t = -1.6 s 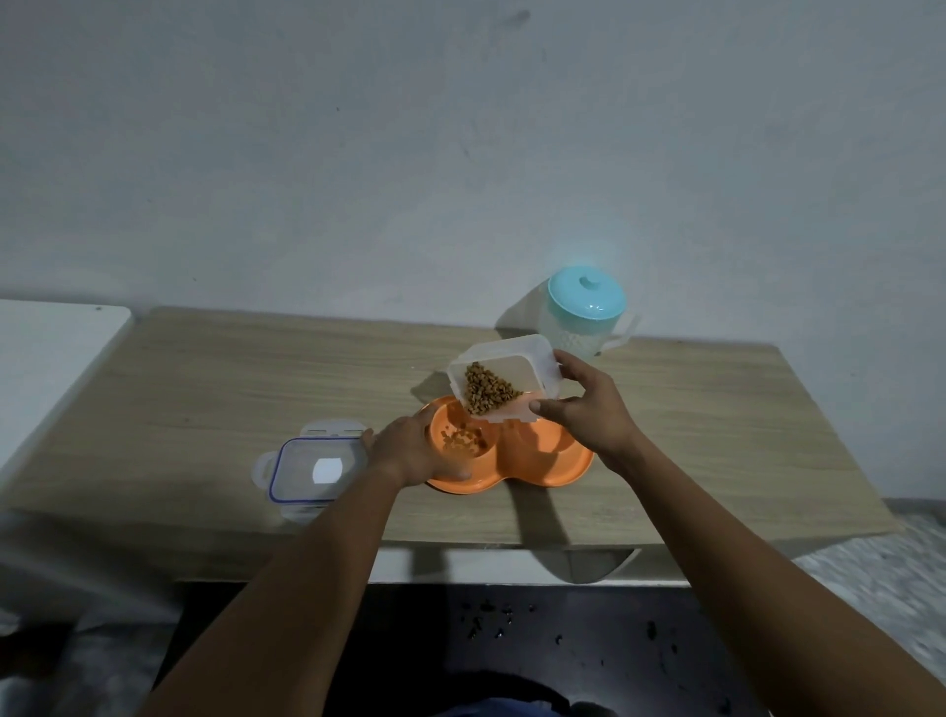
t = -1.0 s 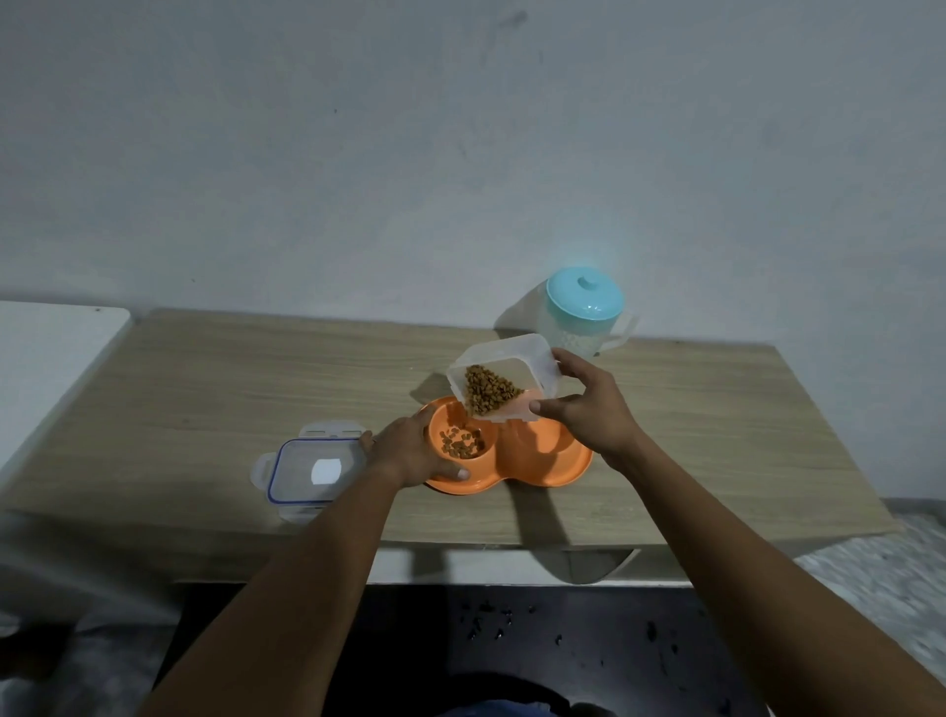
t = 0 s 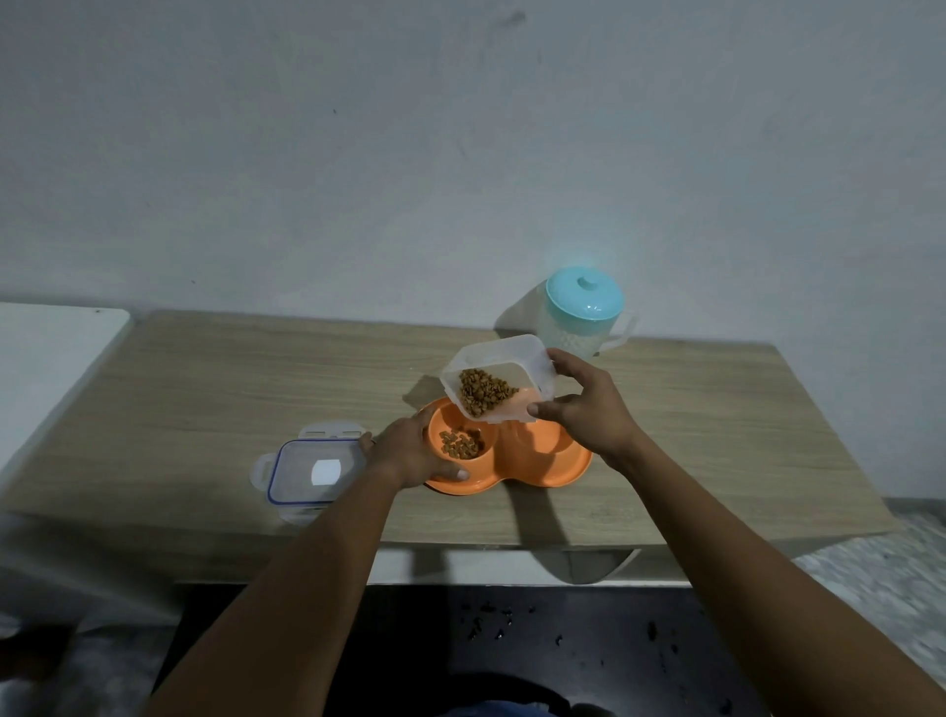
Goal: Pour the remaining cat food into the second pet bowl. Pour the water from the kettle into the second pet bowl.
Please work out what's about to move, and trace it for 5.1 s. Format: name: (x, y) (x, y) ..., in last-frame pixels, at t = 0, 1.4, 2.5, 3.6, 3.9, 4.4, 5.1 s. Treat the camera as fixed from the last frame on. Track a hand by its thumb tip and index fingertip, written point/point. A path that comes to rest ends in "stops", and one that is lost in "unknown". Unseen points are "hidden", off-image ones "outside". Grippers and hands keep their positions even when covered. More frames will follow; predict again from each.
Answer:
clear plastic food box: (498, 378) (459, 352) (449, 354) stops
orange double pet bowl: (506, 448) (498, 440) (529, 441) (536, 438) stops
water pitcher with turquoise lid: (579, 313) (579, 313) (579, 313) (586, 329) (619, 349) (657, 400) (671, 411)
left hand: (473, 471)/(449, 406) (470, 468)/(443, 406) (524, 473)/(466, 397) (528, 461)/(467, 396) (527, 464)/(468, 396) (525, 463)/(471, 397) (532, 459)/(479, 393)
right hand: (530, 411)/(542, 352) (489, 360)/(497, 357) (601, 429)/(601, 419) (611, 308)/(611, 323) (650, 328)/(642, 344) (688, 366)/(678, 383) (686, 375)/(694, 400)

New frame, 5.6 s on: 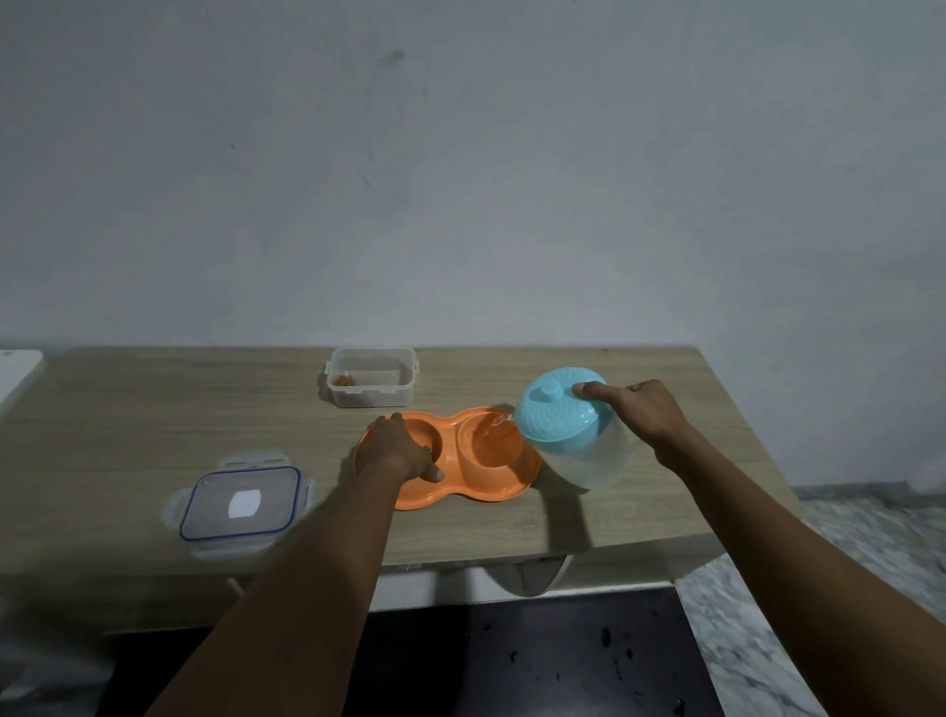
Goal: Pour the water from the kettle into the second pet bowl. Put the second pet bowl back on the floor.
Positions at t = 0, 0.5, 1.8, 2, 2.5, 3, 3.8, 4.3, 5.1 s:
orange double pet bowl: (449, 457) (449, 456) (455, 454) (455, 454) (454, 452) (450, 452) (632, 450) outside (923, 472)
water pitcher with turquoise lid: (571, 424) (577, 425) (528, 346) (501, 337) (489, 336) stops
left hand: (442, 479)/(392, 415) (442, 478)/(393, 416) (446, 476)/(390, 412) (439, 477)/(388, 412) (439, 475)/(389, 410) (385, 443)/(372, 441) (547, 430)/(529, 409) (894, 471)/(845, 447) (875, 463)/(844, 450)
right hand: (576, 389)/(594, 413) (585, 389)/(601, 416) (553, 319)/(555, 352) (522, 312)/(525, 337) (524, 323)/(536, 339) (522, 441)/(523, 453) (707, 446)/(698, 440) outside outside

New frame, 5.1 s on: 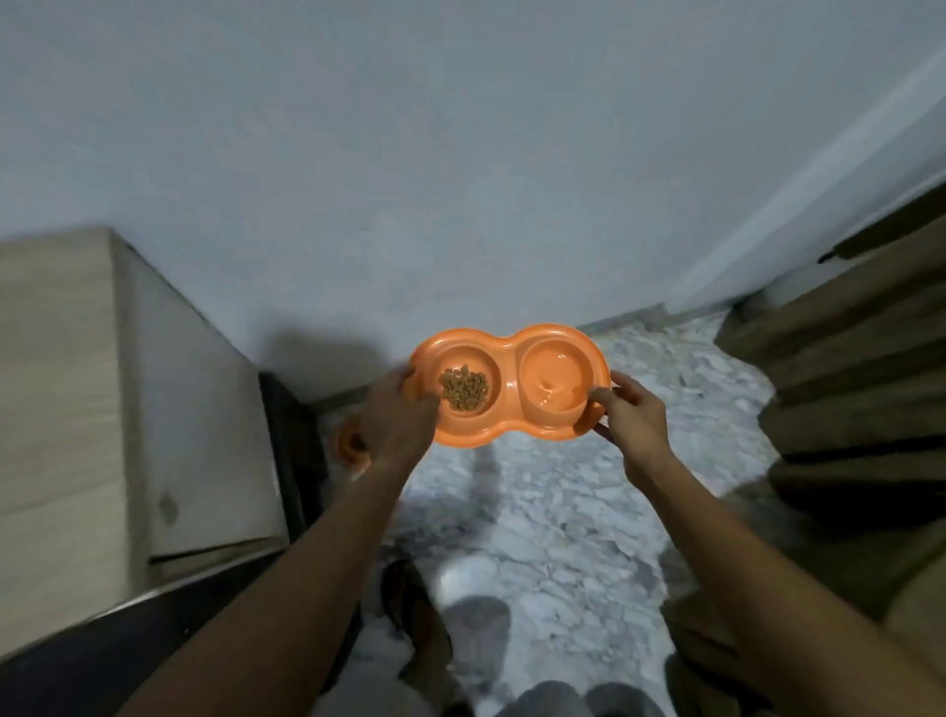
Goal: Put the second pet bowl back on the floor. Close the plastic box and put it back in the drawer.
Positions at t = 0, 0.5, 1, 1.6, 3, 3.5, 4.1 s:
orange double pet bowl: (508, 384) (486, 395) (478, 404) (482, 419) stops
left hand: (439, 386)/(417, 366) (456, 406)/(439, 398) (455, 414)/(445, 410) (447, 369)/(437, 339) unknown
right hand: (591, 392)/(596, 375) (521, 393)/(521, 387) (505, 396)/(516, 391) (493, 373)/(502, 352) unknown

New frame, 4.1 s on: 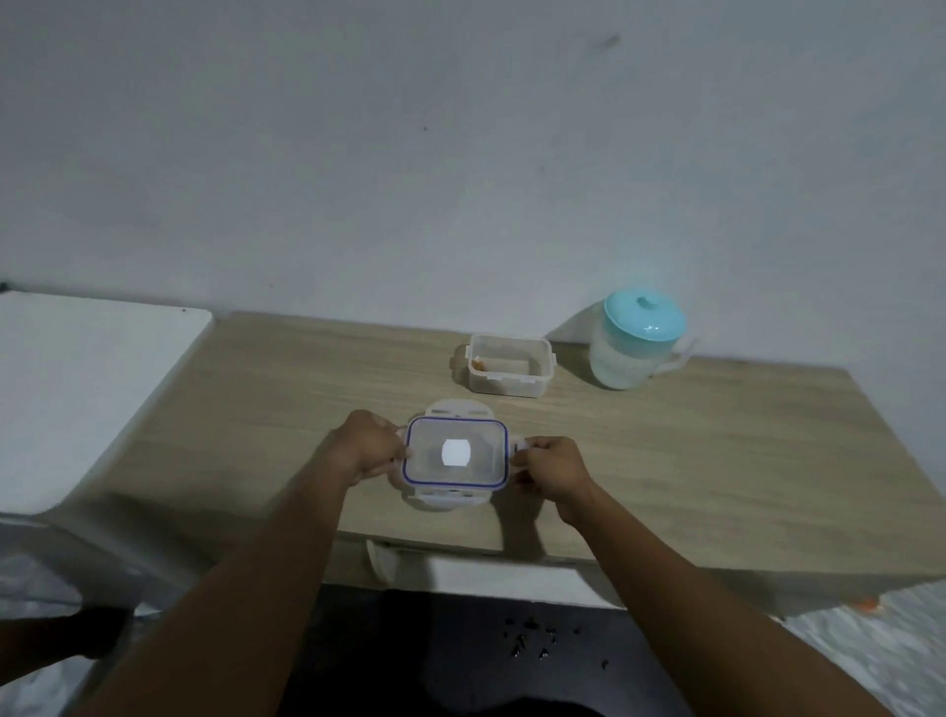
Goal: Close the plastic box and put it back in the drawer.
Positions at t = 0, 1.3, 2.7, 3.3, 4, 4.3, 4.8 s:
clear box lid with blue seal: (455, 452) (526, 355) (511, 352) (512, 352) (512, 353) (511, 351) (517, 361)
left hand: (412, 464)/(410, 453) (484, 358)/(466, 349) (476, 349)/(469, 364) (501, 392)/(487, 332) (495, 389)/(490, 337) (496, 387)/(474, 348) (506, 397)/(483, 373)
right hand: (515, 461)/(511, 464) (565, 367)/(571, 354) (553, 354)/(551, 364) (532, 403)/(534, 332) (534, 397)/(529, 339) (508, 399)/(537, 349) (521, 406)/(549, 371)

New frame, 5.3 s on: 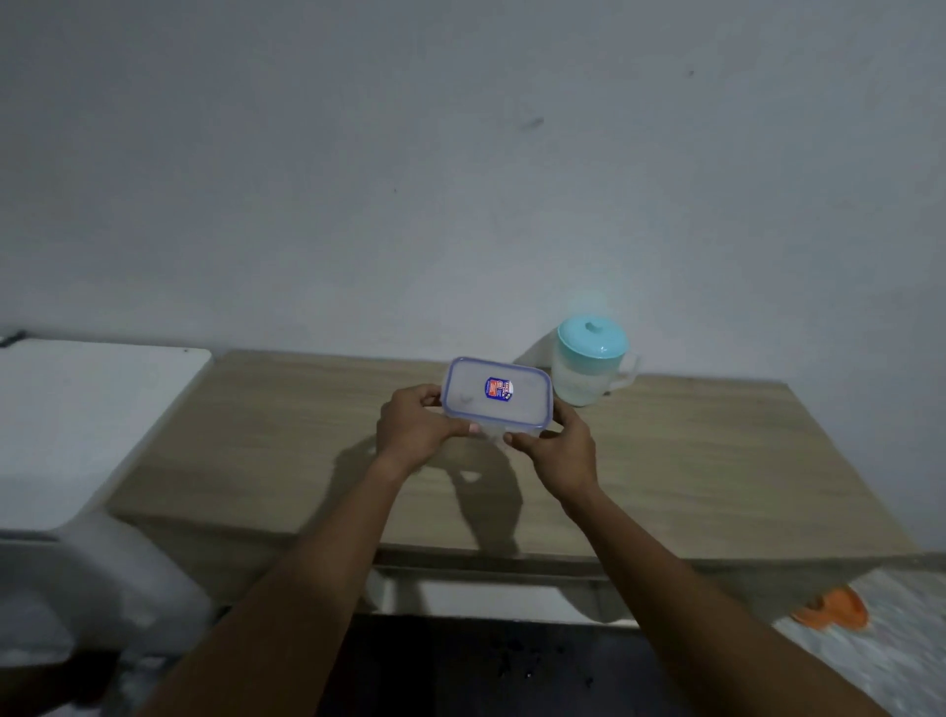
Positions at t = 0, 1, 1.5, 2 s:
clear plastic food box: (498, 402) (493, 587) (447, 605) (421, 561)
clear box lid with blue seal: (498, 392) (493, 576) (446, 598) (421, 553)
left hand: (487, 429)/(457, 402) (468, 646)/(445, 602) (423, 642)/(407, 605) (403, 581)/(399, 573)
right hand: (499, 441)/(533, 400) (515, 640)/(542, 575) (464, 652)/(482, 600) (437, 587)/(452, 563)

